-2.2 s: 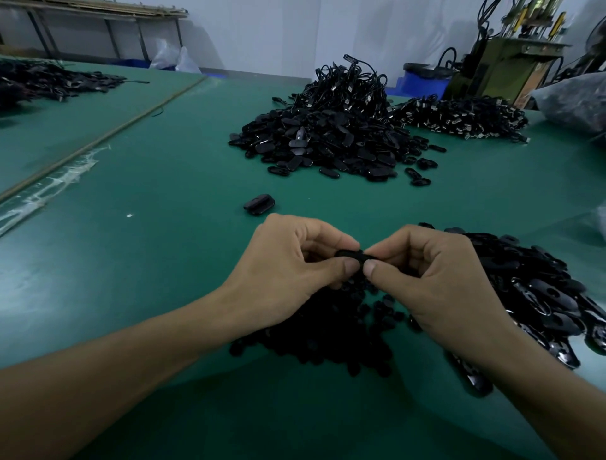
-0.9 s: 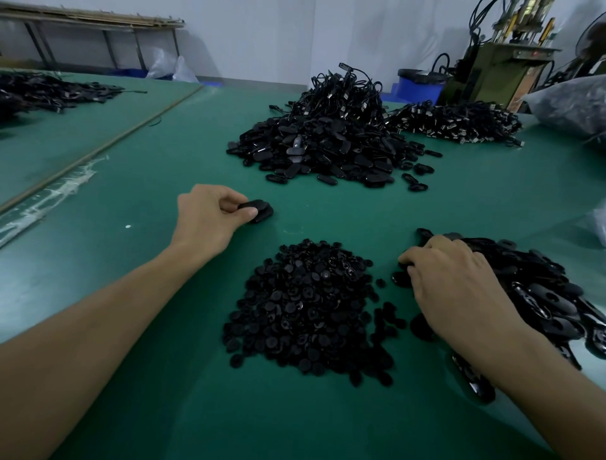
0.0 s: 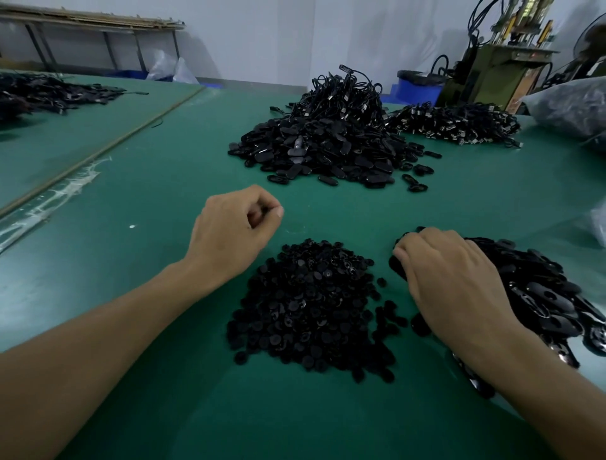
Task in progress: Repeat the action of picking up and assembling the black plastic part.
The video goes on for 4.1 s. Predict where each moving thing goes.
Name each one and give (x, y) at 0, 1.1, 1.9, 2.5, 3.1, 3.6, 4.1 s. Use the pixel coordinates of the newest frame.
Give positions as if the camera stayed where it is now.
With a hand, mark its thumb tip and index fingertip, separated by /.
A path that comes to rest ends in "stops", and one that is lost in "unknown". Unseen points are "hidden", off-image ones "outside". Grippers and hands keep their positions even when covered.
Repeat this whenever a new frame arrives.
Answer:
black oval plastic shell: (399, 265) (359, 255) (353, 253) (358, 261) (337, 243) stops
left hand: (277, 206)/(276, 216) (350, 265)/(359, 252) (346, 254)/(350, 239) (359, 272)/(358, 253) (339, 239)/(337, 228) (336, 238)/(336, 237) (331, 237)/(327, 232)
right hand: (408, 254)/(410, 268) (378, 254)/(365, 253) (368, 262)/(361, 249) (367, 261)/(361, 237) (339, 303)/(338, 284) (339, 302)/(333, 296) (360, 276)/(368, 288)

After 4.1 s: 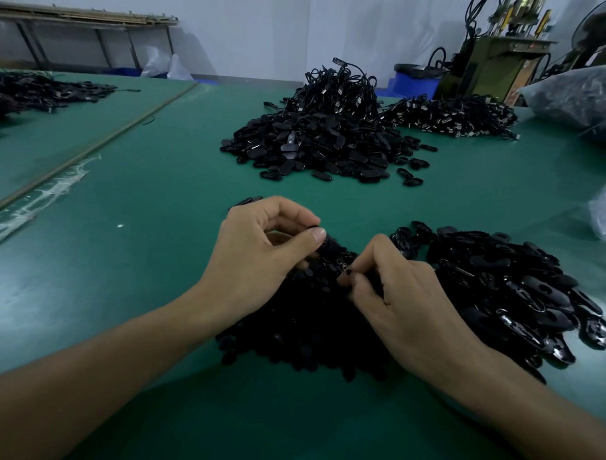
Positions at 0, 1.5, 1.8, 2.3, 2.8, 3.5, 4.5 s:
black oval plastic shell: (323, 243) (340, 246) (339, 249) (344, 258) (335, 255) (342, 254) (340, 262)
small round black button: (348, 272) (347, 253) (345, 256) hidden hidden hidden hidden
left hand: (321, 233)/(317, 228) (341, 256)/(334, 243) (342, 261)/(341, 248) (344, 271)/(348, 255) (336, 260)/(343, 250) (344, 263)/(344, 248) (341, 270)/(344, 252)
right hand: (351, 273)/(359, 285) (350, 258)/(350, 250) (348, 262)/(341, 249) (349, 262)/(365, 263) (348, 270)/(343, 268) (345, 263)/(350, 252) (346, 269)/(346, 267)

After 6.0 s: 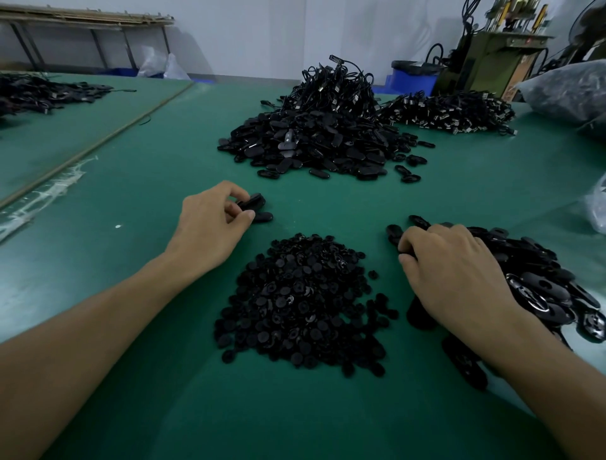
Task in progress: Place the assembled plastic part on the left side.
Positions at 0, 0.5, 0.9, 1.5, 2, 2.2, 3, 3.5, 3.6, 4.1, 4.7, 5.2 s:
black oval plastic shell: hidden (355, 244) (340, 253) (335, 236) (325, 233) (324, 235) stops
left hand: (250, 209)/(247, 199) (330, 240)/(334, 224) (330, 250)/(337, 242) (329, 244)/(336, 236) (316, 241)/(326, 220) (316, 241)/(326, 222) (317, 245)/(329, 227) stops
right hand: (403, 249)/(405, 248) (361, 250)/(357, 241) (349, 255)/(351, 253) (340, 275)/(336, 267) (338, 287)/(330, 281) (346, 273)/(339, 273) (339, 284)/(324, 276) (340, 282)/(327, 273) (340, 283)/(324, 278) (346, 293)/(333, 293) (328, 307)/(325, 299) (344, 281)/(355, 290)

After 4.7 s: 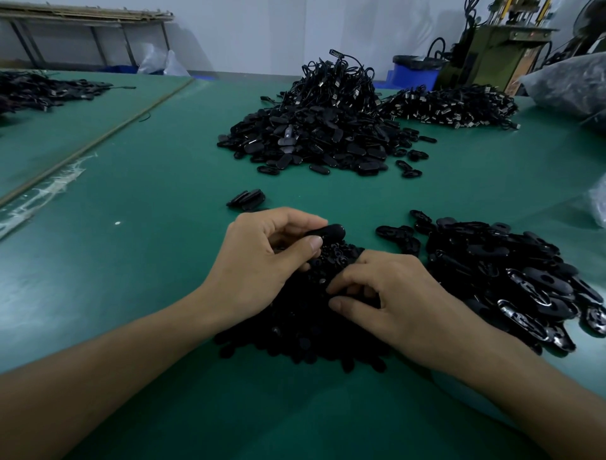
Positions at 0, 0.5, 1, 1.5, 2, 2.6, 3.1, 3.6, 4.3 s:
black oval plastic shell: (325, 234) (324, 234) (324, 234) (325, 234) (326, 234) (331, 248) (338, 250) (335, 255) (327, 248)
small round black button: hidden hidden hidden (337, 276) (340, 271) (340, 251) hidden hidden hidden
left hand: (318, 240)/(330, 223) (319, 239)/(329, 222) (321, 239)/(333, 222) (321, 240)/(332, 222) (323, 239)/(333, 222) (337, 256)/(345, 241) (340, 262)/(350, 241) (338, 261)/(352, 242) (336, 256)/(350, 233)
right hand: (328, 302)/(324, 295) (344, 277)/(355, 285) (331, 285)/(327, 272) (332, 281)/(340, 284) (331, 278)/(343, 284) (344, 254)/(337, 247) (345, 256)/(342, 254) (343, 259)/(338, 257) (342, 257)/(330, 243)

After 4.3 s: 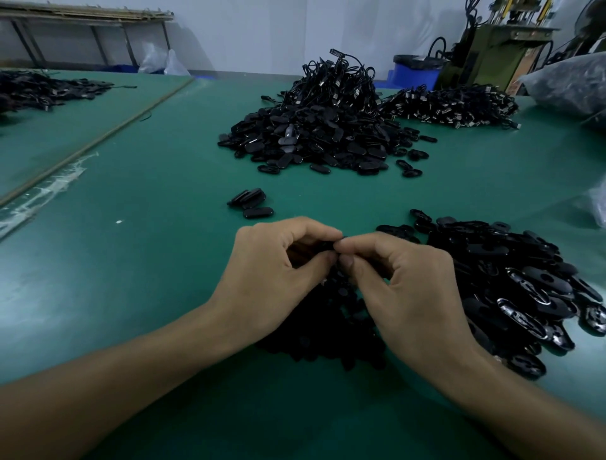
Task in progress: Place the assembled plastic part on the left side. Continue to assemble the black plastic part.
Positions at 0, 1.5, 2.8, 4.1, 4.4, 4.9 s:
black oval plastic shell: (328, 247) (335, 255) (256, 199) hidden hidden hidden
black oval plastic shell: hidden hidden (394, 230) (383, 223) (354, 232) (342, 241)
left hand: (336, 254)/(351, 231) (338, 267)/(342, 250) (267, 207)/(260, 192) (313, 214)/(309, 221) (340, 224)/(344, 229) (339, 240)/(338, 228)
right hand: (343, 255)/(330, 242) (342, 262)/(348, 262) (401, 245)/(404, 239) (397, 231)/(382, 214) (361, 237)/(361, 231) (344, 250)/(348, 241)

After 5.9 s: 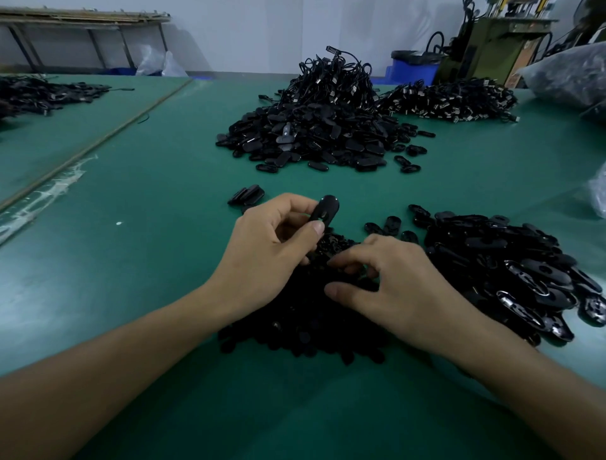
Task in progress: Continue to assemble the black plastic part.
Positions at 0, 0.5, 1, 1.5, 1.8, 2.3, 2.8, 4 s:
black oval plastic shell: (323, 213) (318, 218) (317, 228) (321, 235) (328, 242) (331, 244) (333, 245) (326, 243)
left hand: (319, 225)/(327, 215) (313, 225)/(318, 212) (309, 227)/(318, 215) (316, 237)/(316, 227) (322, 245)/(321, 232) (333, 250)/(336, 238) (334, 255)/(342, 236) (334, 251)/(338, 233)
right hand: (325, 284)/(325, 267) (337, 276)/(327, 266) (338, 260)/(340, 267) (353, 253)/(343, 248) (342, 246)/(341, 242) (340, 250)/(338, 249) (339, 250)/(343, 249) (332, 260)/(331, 254)

